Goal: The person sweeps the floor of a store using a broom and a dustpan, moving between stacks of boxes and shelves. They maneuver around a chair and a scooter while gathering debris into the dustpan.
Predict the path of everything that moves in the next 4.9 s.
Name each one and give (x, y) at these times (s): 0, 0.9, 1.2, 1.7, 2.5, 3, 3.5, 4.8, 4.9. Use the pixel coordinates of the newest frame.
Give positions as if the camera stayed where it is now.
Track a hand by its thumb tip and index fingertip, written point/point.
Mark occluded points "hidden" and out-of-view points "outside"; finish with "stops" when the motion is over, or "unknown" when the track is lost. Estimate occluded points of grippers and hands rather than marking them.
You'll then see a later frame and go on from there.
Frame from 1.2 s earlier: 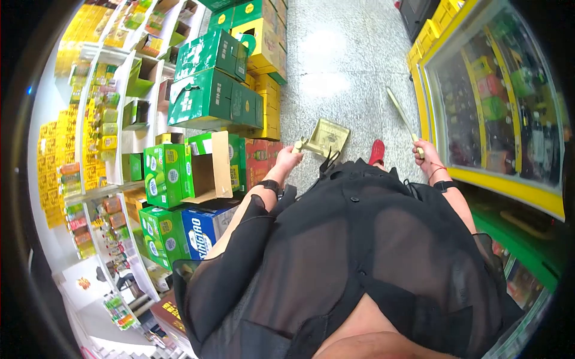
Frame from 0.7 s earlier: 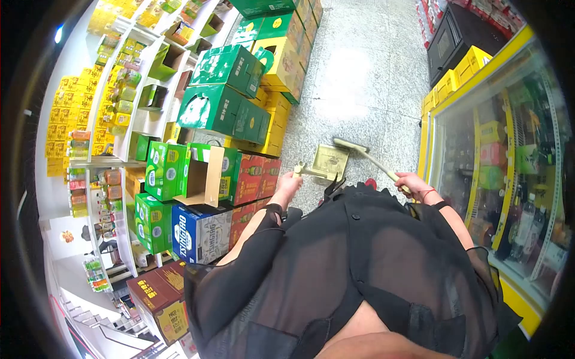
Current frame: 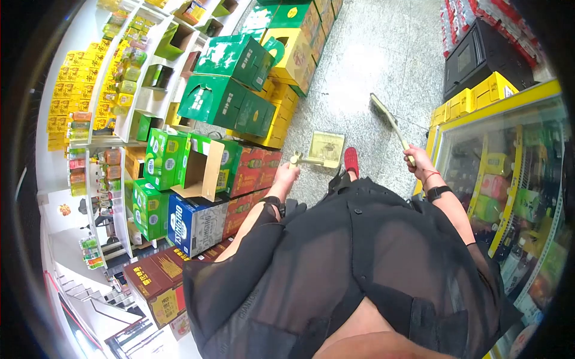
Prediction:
pale green broom: (393, 124) (356, 71) (355, 66) (365, 47) (377, 41) (366, 8) (349, 17) outside outside
pale green long-handled dustpan: (324, 150) (312, 112) (319, 100) (336, 83) (349, 64) (337, 43) (328, 31) (364, 3) (367, 2)
left hand: (297, 171)/(297, 169) (295, 133)/(295, 133) (301, 125)/(300, 126) (317, 107)/(317, 107) (331, 84)/(330, 82) (321, 62)/(320, 62) (313, 47)/(312, 46) (345, 7)/(345, 7) (347, 6)/(348, 8)
right hand: (406, 151)/(407, 150) (393, 83)/(392, 81) (381, 79)/(379, 76) (406, 48)/(397, 51) (412, 40)/(406, 44) (386, 17)/(383, 19) (376, 18)/(372, 22) outside/(421, 1) outside/(426, 2)

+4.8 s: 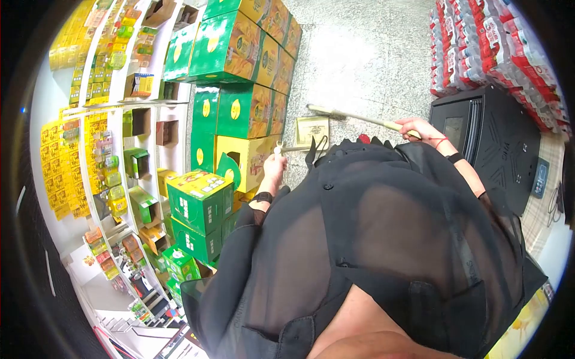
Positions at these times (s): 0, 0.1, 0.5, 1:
pale green broom: (355, 117) (365, 104) (401, 100) (399, 107)
pale green long-handled dustpan: (311, 133) (315, 127) (332, 111) (347, 91)
left hand: (284, 158)/(284, 159) (287, 153)/(288, 157) (301, 130)/(301, 132) (317, 105)/(318, 101)
right hand: (403, 131)/(396, 123) (413, 129)/(405, 121) (418, 127)/(415, 118) (432, 146)/(426, 137)

